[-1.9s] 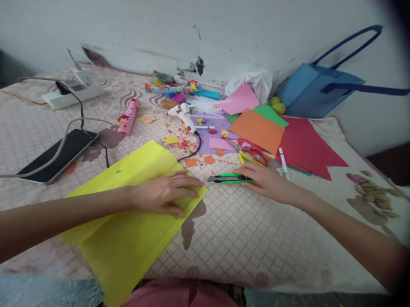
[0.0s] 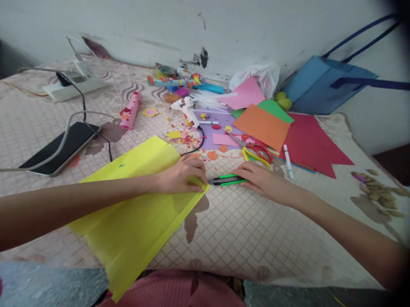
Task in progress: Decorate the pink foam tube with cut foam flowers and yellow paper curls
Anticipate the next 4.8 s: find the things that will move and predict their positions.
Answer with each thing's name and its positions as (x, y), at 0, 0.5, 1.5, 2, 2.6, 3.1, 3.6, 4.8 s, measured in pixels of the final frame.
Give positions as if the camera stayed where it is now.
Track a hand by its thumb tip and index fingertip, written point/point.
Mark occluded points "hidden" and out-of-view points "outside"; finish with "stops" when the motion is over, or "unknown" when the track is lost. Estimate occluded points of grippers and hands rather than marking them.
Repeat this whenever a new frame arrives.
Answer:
green utility knife: (231, 180) (231, 180) (258, 181) (259, 182) (253, 187) (249, 183) (240, 181) (235, 180)
left hand: (204, 190)/(205, 186) (203, 190)/(206, 186) (204, 177)/(208, 177) (201, 176)/(206, 178) (200, 178)/(205, 180) (201, 180)/(206, 181) (198, 184)/(203, 183) (200, 193)/(208, 186)
right hand: (241, 182)/(232, 177) (242, 183)/(232, 179) (257, 171)/(244, 181) (256, 173)/(242, 178) (257, 183)/(246, 178) (252, 197)/(247, 180) (248, 191)/(240, 177) (247, 183)/(236, 175)

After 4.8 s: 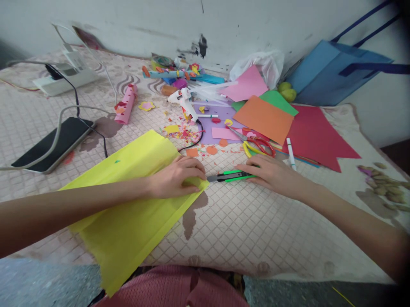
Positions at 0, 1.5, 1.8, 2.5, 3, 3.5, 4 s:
left hand: (199, 189)/(206, 182) (199, 192)/(206, 184) (199, 192)/(206, 184) (203, 184)/(205, 180) stops

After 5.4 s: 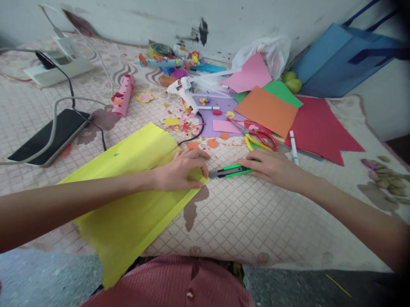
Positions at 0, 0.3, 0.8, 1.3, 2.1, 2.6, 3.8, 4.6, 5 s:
yellow paper sheet: (136, 199) (136, 199) (136, 200) (136, 199) (135, 199) (131, 190) (136, 180) (141, 192) (157, 176)
green utility knife: (233, 171) (233, 171) (235, 171) (235, 172) (236, 173) (268, 134) (260, 114) stops
red and yellow scissors: (255, 136) (255, 136) (255, 136) (255, 136) (255, 136) (255, 136) (255, 136) (293, 142) (287, 204)
left hand: (202, 184)/(206, 178) (200, 187)/(205, 179) (199, 187)/(205, 178) (200, 188)/(205, 178) (199, 184)/(204, 178) (199, 182)/(206, 173) (203, 175)/(206, 163) (178, 188)/(192, 177) (194, 200)/(212, 182)
right hand: (248, 172)/(237, 165) (247, 173)/(237, 165) (249, 175)/(239, 165) (249, 175)/(238, 167) (251, 177)/(239, 169) (269, 127)/(265, 134) (300, 113)/(296, 115) (287, 155)/(278, 152) (272, 225)/(259, 203)

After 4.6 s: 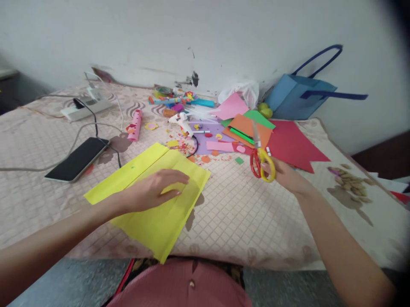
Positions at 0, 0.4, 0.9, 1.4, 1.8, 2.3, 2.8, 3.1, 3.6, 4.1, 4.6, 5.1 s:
yellow paper sheet: (152, 196) (163, 186) (166, 182) (164, 181) stops
red and yellow scissors: (261, 156) (251, 195) (228, 268) (219, 266) (221, 267) (219, 269) (218, 274) (215, 273) (212, 267) (211, 265) (213, 261) (213, 256)
left hand: (180, 193)/(190, 184) (192, 205)/(206, 189) (180, 225)/(191, 212) (185, 220)/(188, 219) (195, 222)/(192, 224) (192, 212)/(190, 219) (192, 209)/(189, 214) (192, 207)/(189, 212) (188, 229)/(198, 217) (199, 224)/(205, 224) (190, 231)/(199, 221) (193, 229)/(202, 221)
right hand: (259, 166)/(254, 164) (246, 213)/(238, 200) (251, 263)/(211, 281) (230, 249)/(207, 288) (232, 250)/(208, 289) (229, 251)/(205, 295) (228, 255)/(201, 304) (226, 253)/(199, 306) (223, 248)/(194, 293) (221, 247)/(194, 287) (224, 244)/(196, 284) (222, 240)/(199, 278)

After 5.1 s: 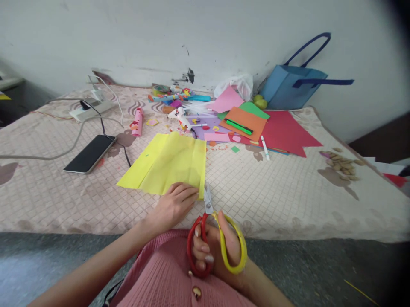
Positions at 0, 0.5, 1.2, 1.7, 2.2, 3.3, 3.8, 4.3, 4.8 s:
left hand: (195, 204)/(203, 197) (200, 198)/(208, 191) (201, 200)/(205, 200) (201, 198)/(206, 196) (203, 200)/(207, 200) (202, 201)/(206, 201) (204, 206)/(207, 204) (204, 206)/(208, 204) (203, 206)/(206, 207)

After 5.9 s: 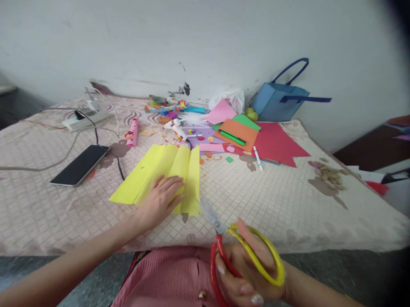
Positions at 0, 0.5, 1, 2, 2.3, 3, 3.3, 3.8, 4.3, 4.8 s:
yellow paper sheet: (161, 177) (156, 187) (147, 190) (150, 187) stops
red and yellow scissors: (227, 240) (242, 191) (231, 174) (226, 172) (226, 173) stops
left hand: (183, 197)/(187, 187) (152, 207)/(167, 189) (197, 189)/(196, 183) (192, 187)/(201, 182) (192, 188)/(201, 182) (193, 189)/(202, 182) (188, 189)/(200, 181) (190, 191)/(202, 184) (192, 191)/(204, 185) (194, 195)/(205, 185)
right hand: (233, 221)/(222, 273) (240, 201)/(238, 191) (234, 178)/(229, 170) (232, 175)/(226, 168) (230, 176)/(225, 169) stops

